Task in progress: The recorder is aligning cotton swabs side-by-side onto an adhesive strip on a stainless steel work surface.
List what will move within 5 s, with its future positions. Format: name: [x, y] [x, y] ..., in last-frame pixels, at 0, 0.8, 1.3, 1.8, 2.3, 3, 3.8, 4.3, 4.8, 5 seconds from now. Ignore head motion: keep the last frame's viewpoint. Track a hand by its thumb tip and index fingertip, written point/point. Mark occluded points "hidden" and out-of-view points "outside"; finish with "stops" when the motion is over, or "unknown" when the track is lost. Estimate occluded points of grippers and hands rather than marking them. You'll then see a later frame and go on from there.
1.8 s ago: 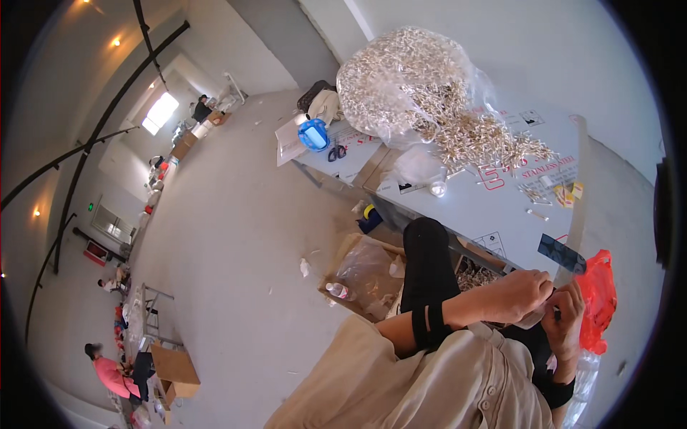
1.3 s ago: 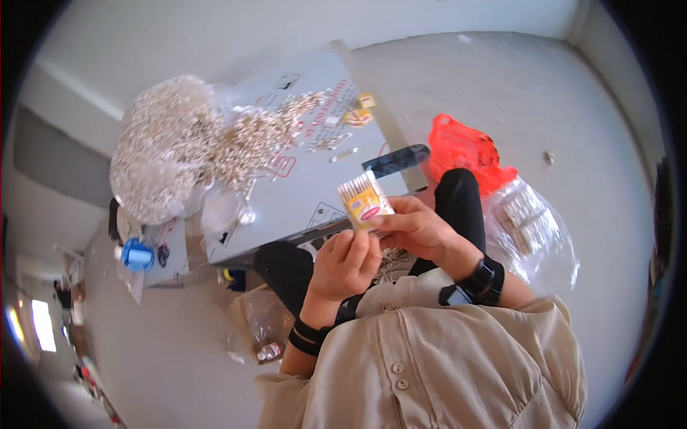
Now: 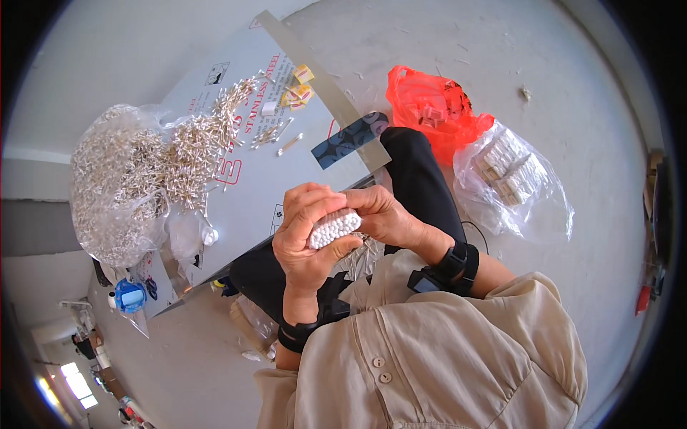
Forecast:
cotton swab pack with yellow label: [335, 227] [323, 218] [318, 208] [325, 201] [339, 172] [361, 178] [358, 180] [352, 173] [363, 184] [362, 184]
left hand: [368, 236]/[343, 203] [343, 223]/[324, 205] [295, 188]/[299, 186] [304, 188]/[309, 188] [329, 172]/[332, 162] [363, 188]/[362, 165] [363, 189]/[360, 167] [357, 183]/[350, 168] [353, 193]/[355, 168] [353, 195]/[353, 168]
right hand: [335, 224]/[322, 215] [330, 225]/[316, 211] [333, 218]/[325, 209] [339, 205]/[338, 211] [358, 184]/[356, 188] [364, 182]/[359, 152] [362, 187]/[360, 170] [359, 188]/[360, 180] [365, 173]/[358, 164] [366, 172]/[358, 167]

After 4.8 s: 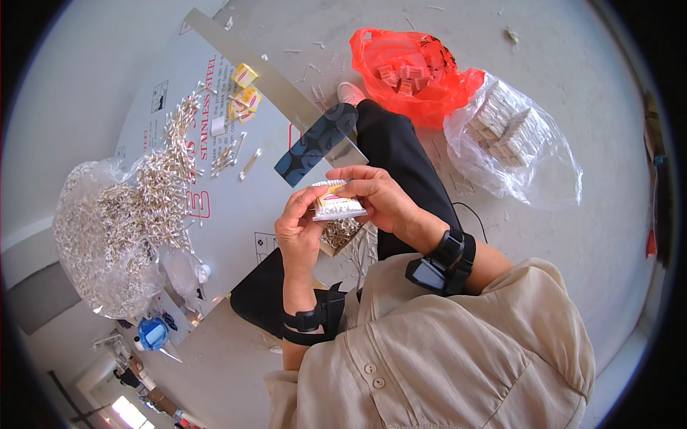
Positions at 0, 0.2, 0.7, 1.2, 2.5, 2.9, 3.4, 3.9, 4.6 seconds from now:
cotton swab pack with yellow label: [338, 202] [337, 201] [330, 201] [312, 192] [315, 194] [312, 195] [341, 126] hidden hidden
left hand: [329, 213]/[325, 187] [330, 216]/[322, 188] [342, 205]/[336, 187] [303, 194]/[308, 185] [322, 199]/[311, 182] [318, 199]/[309, 183] [310, 195]/[296, 173] [228, 241]/[227, 242] [204, 262]/[201, 264]
right hand: [339, 189]/[329, 175] [339, 186]/[331, 178] [340, 187]/[332, 185] [314, 187]/[310, 187] [325, 194]/[317, 181] [321, 193]/[318, 184] [364, 137]/[358, 134] [354, 132]/[348, 129] [307, 214]/[305, 212]

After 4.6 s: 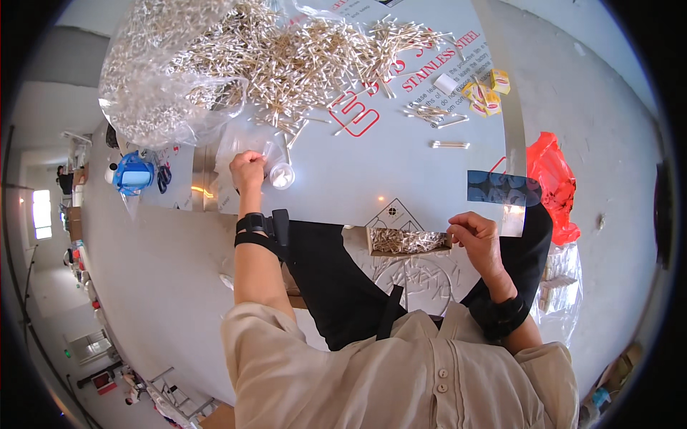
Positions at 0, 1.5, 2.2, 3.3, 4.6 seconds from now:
small empty clear plastic bag: [251, 148] [472, 211] [513, 226] [547, 219] [543, 193]
left hand: [265, 159]/[259, 157] [377, 188]/[368, 197] [488, 231]/[484, 233] [521, 209]/[526, 210] [519, 176]/[520, 172]
right hand: [452, 227]/[449, 224] [470, 209]/[468, 210] [494, 233]/[493, 235] [521, 223]/[523, 227] [516, 198]/[512, 203]

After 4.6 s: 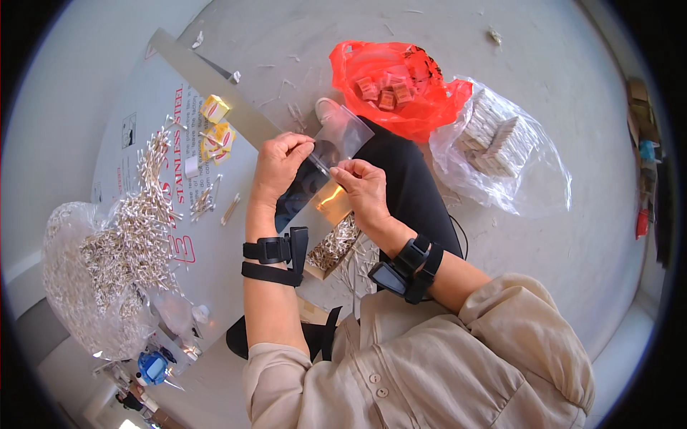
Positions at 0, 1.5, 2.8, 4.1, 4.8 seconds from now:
small empty clear plastic bag: [339, 140] [322, 161] stops
small bunch of loose cotton swabs: [204, 201] [204, 201] [239, 226] [245, 230] [240, 227]
left hand: [308, 150]/[308, 144] [249, 226]/[243, 223] [252, 226]/[228, 209] [252, 233]/[240, 225] [182, 231]/[168, 232]
right hand: [330, 167]/[333, 173] [268, 228]/[251, 220] [270, 227]/[254, 217] [272, 227]/[255, 219] [267, 226]/[246, 206]

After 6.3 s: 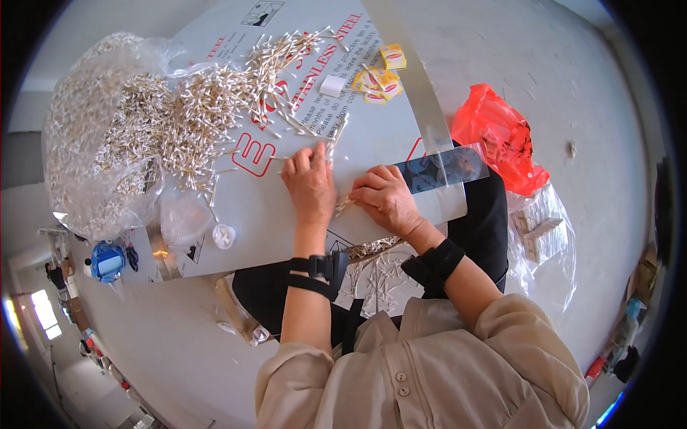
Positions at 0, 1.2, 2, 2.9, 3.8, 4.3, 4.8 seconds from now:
small bunch of loose cotton swabs: [347, 202] [344, 185] [352, 196] [347, 193] [354, 192] [353, 191] [346, 198]
left hand: [329, 169]/[320, 145] [359, 213]/[359, 197] [321, 245]/[322, 236] [298, 182]/[297, 164] [322, 186]/[308, 186] [346, 197]/[340, 198] [322, 188]/[321, 187]
right hand: [359, 204]/[355, 196] [349, 172]/[342, 157] [388, 196]/[390, 156] [359, 204]/[345, 171] [371, 199]/[370, 180] [367, 201]/[366, 192] [369, 200]/[368, 195]

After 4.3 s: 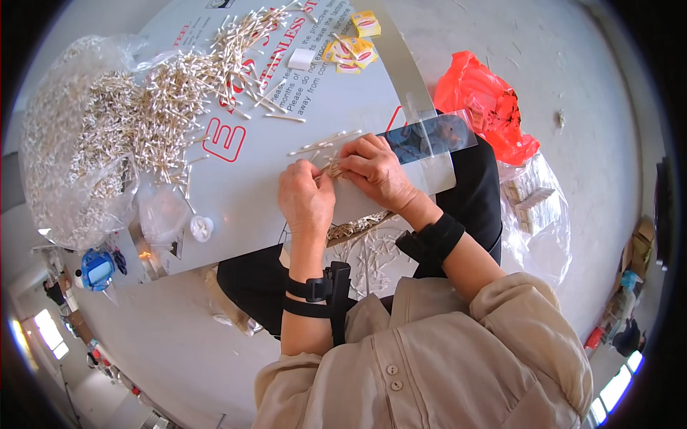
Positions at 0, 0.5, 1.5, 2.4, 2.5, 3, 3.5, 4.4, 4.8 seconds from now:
small bunch of loose cotton swabs: [332, 168] [324, 177] [337, 157] [349, 155] [343, 146] [338, 157] [339, 154] [339, 165] [341, 165]
left hand: [325, 175]/[318, 177] [298, 168]/[298, 167] [364, 196]/[348, 151] [359, 173]/[325, 136] [354, 163]/[319, 125] [336, 170]/[305, 149] [333, 165]/[311, 142] [320, 169]/[286, 146] [309, 154]/[292, 135]
right hand: [347, 177]/[345, 168] [349, 177]/[348, 171] [347, 127]/[337, 103] [347, 124]/[337, 108] [364, 125]/[356, 108] [361, 134]/[357, 120] [357, 141]/[354, 129] [372, 144]/[363, 125] [373, 135]/[360, 119]

